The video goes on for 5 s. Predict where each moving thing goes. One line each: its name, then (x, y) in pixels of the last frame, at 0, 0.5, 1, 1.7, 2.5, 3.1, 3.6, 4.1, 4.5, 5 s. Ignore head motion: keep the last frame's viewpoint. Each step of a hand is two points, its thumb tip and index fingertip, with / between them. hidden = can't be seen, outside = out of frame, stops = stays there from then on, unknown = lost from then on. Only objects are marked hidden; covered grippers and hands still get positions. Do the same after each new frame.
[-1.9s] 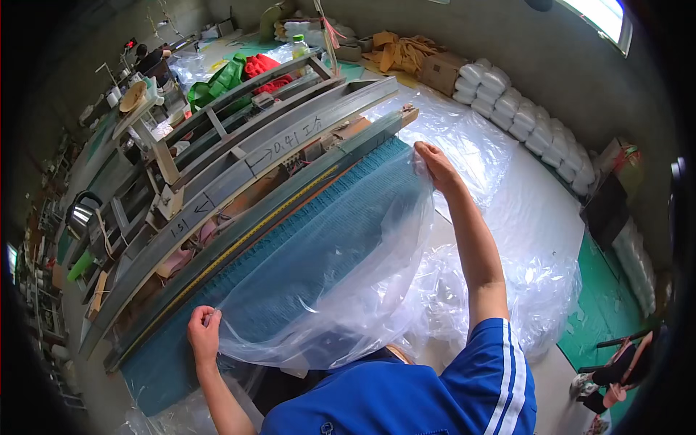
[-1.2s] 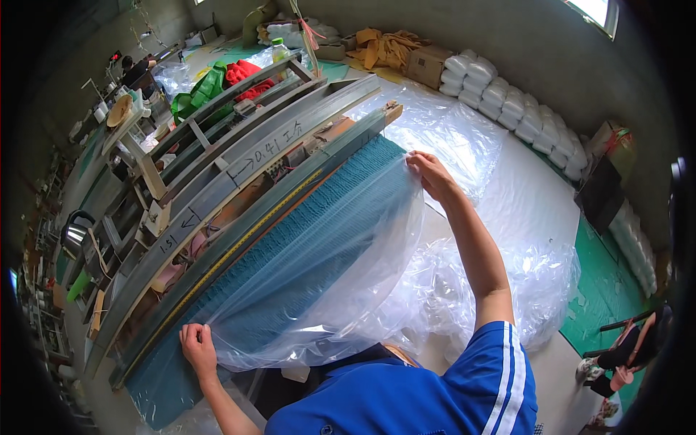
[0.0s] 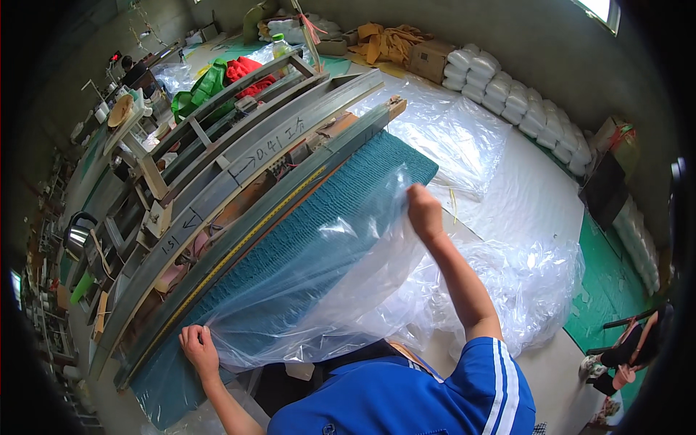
large clear plastic sheet: (332, 283) (340, 283) (339, 281) (338, 278) (260, 353) (234, 419) (258, 374) (265, 369) (264, 365) (270, 362)
left hand: (205, 329)/(203, 333) (204, 329)/(202, 333) (206, 326)/(204, 332) (289, 387)/(294, 386) (157, 424)/(141, 403) unknown
right hand: (410, 192)/(412, 194) (409, 175)/(409, 171) (416, 166)/(412, 173) (397, 147)/(397, 145) (402, 140)/(400, 134) (397, 141)/(395, 135) (428, 134)/(427, 127) (428, 134)/(437, 121) (456, 116)/(460, 111) (465, 107)/(464, 105)

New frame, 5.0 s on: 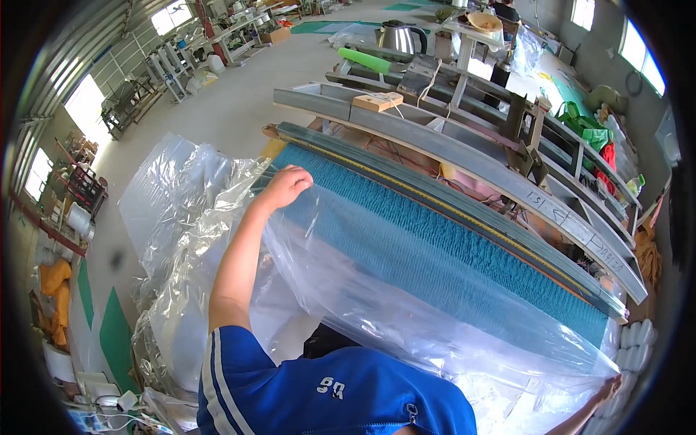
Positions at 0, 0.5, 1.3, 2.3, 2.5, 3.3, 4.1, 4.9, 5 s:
large clear plastic sheet: (408, 304) (451, 274) (435, 267) (452, 282) (439, 304) (421, 288) (430, 320) (493, 343) (502, 346)
left hand: (310, 187)/(309, 186) (182, 85)/(184, 85) (291, 131)/(290, 134) (290, 141)/(284, 146) (381, 170)/(379, 170) (377, 174)/(370, 166) (293, 163)/(284, 154) (437, 342)/(443, 323) (449, 350)/(457, 337)

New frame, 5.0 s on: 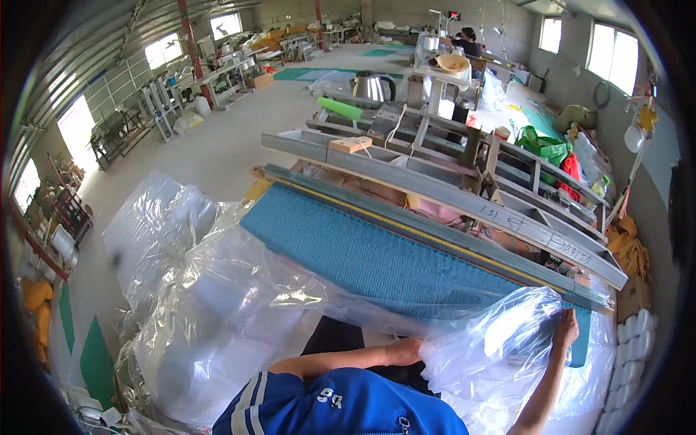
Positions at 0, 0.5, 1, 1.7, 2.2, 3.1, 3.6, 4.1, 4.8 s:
large clear plastic sheet: (484, 353) (444, 321) (405, 331) (384, 320) (388, 325) (400, 328) (402, 329) (424, 270) (408, 285)
left hand: (430, 360)/(436, 348) (334, 277)/(331, 237) (249, 256)/(264, 256) (249, 230)/(234, 225) (285, 214)/(275, 216) (294, 217)/(295, 203) (293, 204)/(292, 201) (220, 127)/(220, 125) (281, 173)/(279, 171)
right hand: (566, 311)/(567, 315) (568, 310)/(568, 314) (568, 309)/(567, 312) (581, 332)/(580, 330) (585, 341)/(587, 340) (616, 371)/(621, 366) (601, 377)/(602, 373) (645, 313)/(650, 305) (600, 308)/(603, 305)

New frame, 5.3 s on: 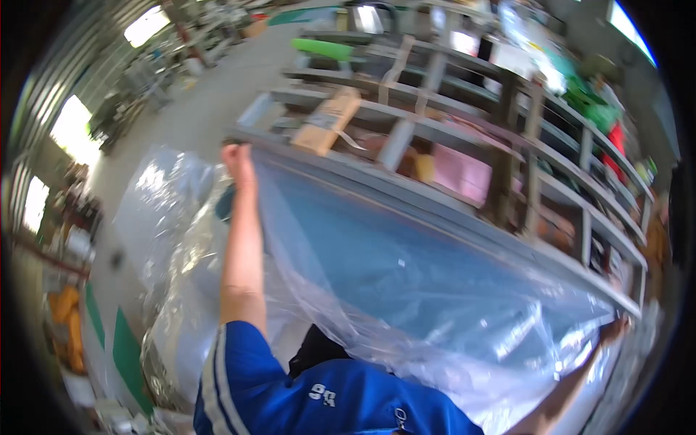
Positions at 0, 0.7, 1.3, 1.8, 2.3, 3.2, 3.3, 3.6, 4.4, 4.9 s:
large clear plastic sheet: (419, 288) (452, 351) (456, 347) (423, 354) (464, 354) (468, 335) (468, 334) (469, 330) (435, 340) (441, 324)
left hand: (245, 142)/(238, 146) (305, 177)/(308, 175) (448, 230)/(451, 236) (405, 287)/(405, 281) (422, 401)/(423, 398) (432, 247)/(423, 247) (439, 250)/(432, 249) (415, 245)/(402, 235) (257, 191)/(245, 181) (280, 182)/(266, 166)
right hand: (619, 317)/(620, 314) (599, 418)/(602, 411) (418, 396)/(416, 368) (453, 277)/(444, 274) (559, 278)/(551, 282) (578, 339)/(571, 342) (582, 343)/(577, 342) (595, 330)/(592, 326) (609, 330)/(614, 325) (603, 321)/(609, 311)

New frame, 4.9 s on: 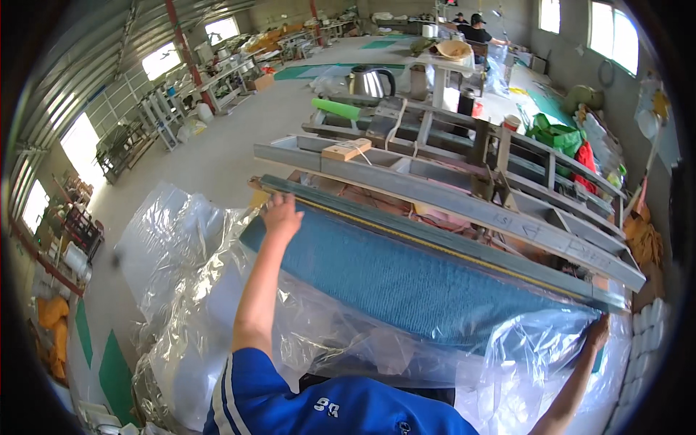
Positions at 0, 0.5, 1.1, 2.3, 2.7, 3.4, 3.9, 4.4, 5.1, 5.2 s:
large clear plastic sheet: (446, 332) (511, 375) (517, 313) (400, 325) (377, 323) (398, 324) (402, 337) (411, 340) stops
left hand: (309, 211)/(296, 197) (454, 376)/(460, 359) (411, 218)/(460, 134) (183, 237)/(186, 232) (188, 213)/(181, 213) (305, 216)/(304, 213) (335, 243)/(332, 227) (347, 243)/(351, 232) (345, 233)/(346, 225) (343, 235)/(344, 227)
right hand: (603, 322)/(607, 313) (603, 311)/(603, 310) (607, 306)/(606, 308) (609, 308)/(610, 305) (603, 317)/(607, 307) (612, 353)/(617, 345) (613, 371)/(618, 368) (611, 375)/(614, 372) unknown

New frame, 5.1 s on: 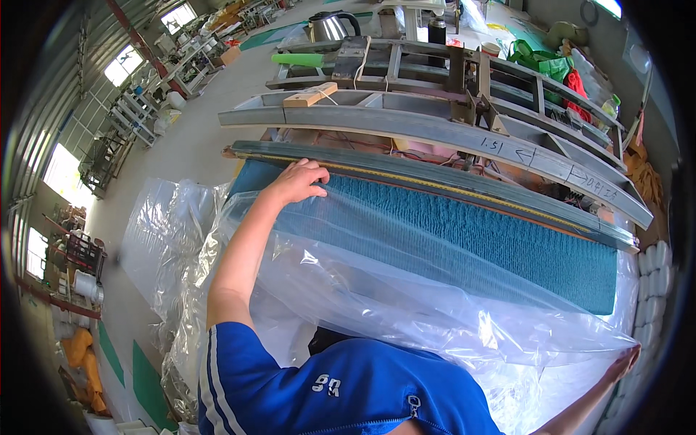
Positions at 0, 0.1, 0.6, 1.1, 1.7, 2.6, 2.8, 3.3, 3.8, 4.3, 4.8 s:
large clear plastic sheet: (413, 294) (411, 294) (419, 261) (425, 261) (420, 251) (445, 291) (449, 298) (417, 288) (411, 290) (408, 284) (408, 290)
left hand: (319, 190)/(318, 182) (317, 192)/(316, 184) (160, 134)/(163, 133) (241, 157)/(240, 157) (253, 151)/(248, 156) (323, 190)/(314, 189) (324, 191)/(315, 188) (288, 211)/(272, 189) (308, 209)/(305, 197) (295, 220)/(292, 205) (287, 198)/(276, 198)
right hand: (633, 346)/(637, 340) (634, 345)/(636, 339) (663, 274)/(663, 264) (619, 236)/(620, 233) (619, 236)/(618, 241) (630, 305)/(633, 307) (609, 279)/(616, 272) (552, 280)/(554, 278) (595, 276)/(597, 276) stops

